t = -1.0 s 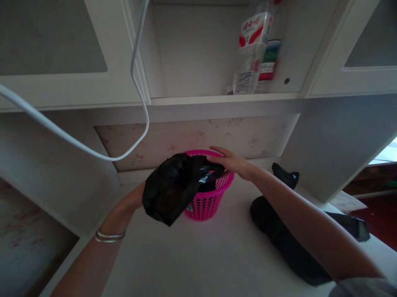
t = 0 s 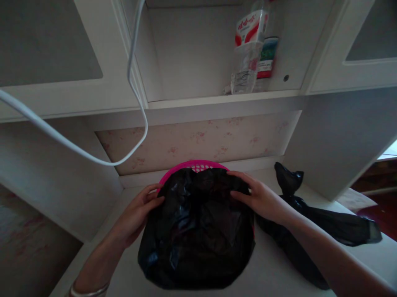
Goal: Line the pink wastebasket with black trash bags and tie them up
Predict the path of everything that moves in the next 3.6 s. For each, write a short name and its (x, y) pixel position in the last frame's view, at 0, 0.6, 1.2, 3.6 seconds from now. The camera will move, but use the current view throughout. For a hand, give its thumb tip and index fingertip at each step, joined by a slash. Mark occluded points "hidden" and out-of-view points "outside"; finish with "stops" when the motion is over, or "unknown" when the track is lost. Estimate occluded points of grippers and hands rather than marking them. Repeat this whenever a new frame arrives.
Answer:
pink plastic wastebasket: (197, 206) (200, 229) (205, 231) (203, 236)
empty black trash bag: (198, 229) (207, 258) (211, 253) (202, 231)
left hand: (167, 196)/(165, 187) (139, 258)/(141, 227) (169, 246)/(158, 221) outside/(217, 286)
right hand: (230, 191)/(224, 175) (267, 216)/(258, 202) (262, 230)/(257, 194) outside/(224, 274)

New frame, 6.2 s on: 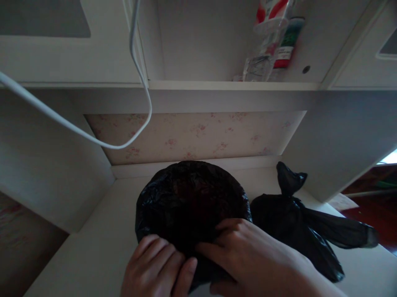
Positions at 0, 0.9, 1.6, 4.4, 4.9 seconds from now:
pink plastic wastebasket: (193, 220) (193, 221) (189, 218) (189, 209) (191, 211)
empty black trash bag: (193, 214) (192, 213) (189, 211) (189, 205) (190, 209)

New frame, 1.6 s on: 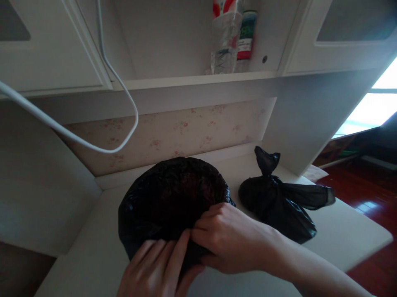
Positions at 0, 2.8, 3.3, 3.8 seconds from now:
pink plastic wastebasket: (177, 213) (176, 204) (179, 206) (179, 207)
right hand: (198, 258)/(197, 242) (187, 246)/(198, 239) (203, 258)/(196, 227) (204, 269)/(204, 237)

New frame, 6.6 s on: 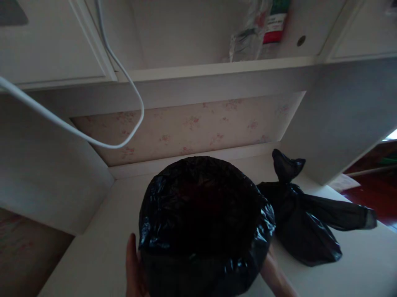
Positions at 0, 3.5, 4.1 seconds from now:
pink plastic wastebasket: (205, 223) (211, 216) (210, 215)
empty black trash bag: (205, 226) (128, 211) (143, 213)
left hand: (152, 264)/(131, 232) (60, 209)/(87, 200) (135, 198)/(137, 182)
right hand: (249, 235)/(251, 210) (253, 232)/(242, 229) (252, 232)/(242, 230)

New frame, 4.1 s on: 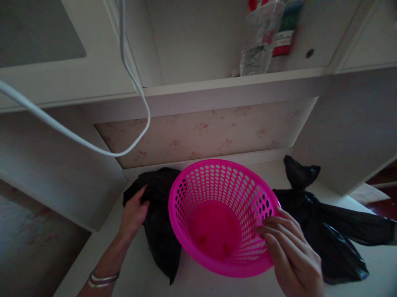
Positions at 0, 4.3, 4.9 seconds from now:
pink plastic wastebasket: (222, 218) hidden (212, 216)
empty black trash bag: (156, 214) (121, 221) (121, 221)
black trash bag with rubbish: (319, 227) (219, 212) (213, 212)
right hand: (266, 237)/(256, 234) (201, 194)/(206, 193) (214, 204)/(211, 196)

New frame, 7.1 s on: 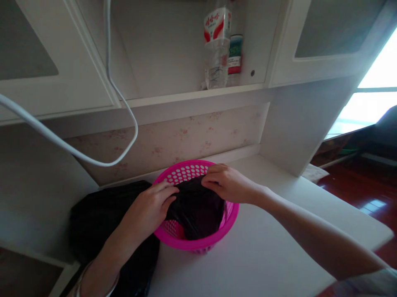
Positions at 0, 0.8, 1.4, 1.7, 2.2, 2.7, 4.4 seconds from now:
black trash bag with rubbish: (197, 208) (185, 197) (181, 203) (192, 224) (195, 217) (195, 214) (199, 209)
left hand: (174, 193)/(181, 192) (109, 199)/(105, 193) (150, 214)/(152, 206) (164, 289)/(177, 283) (179, 274)/(188, 264) (150, 207)/(144, 205) (157, 238)/(157, 234)
right hand: (204, 182)/(202, 186) (253, 162)/(250, 159) (212, 186)/(206, 190) (246, 217)/(246, 229) (243, 213)/(239, 215) (232, 176)/(228, 172) (233, 219)/(231, 220)

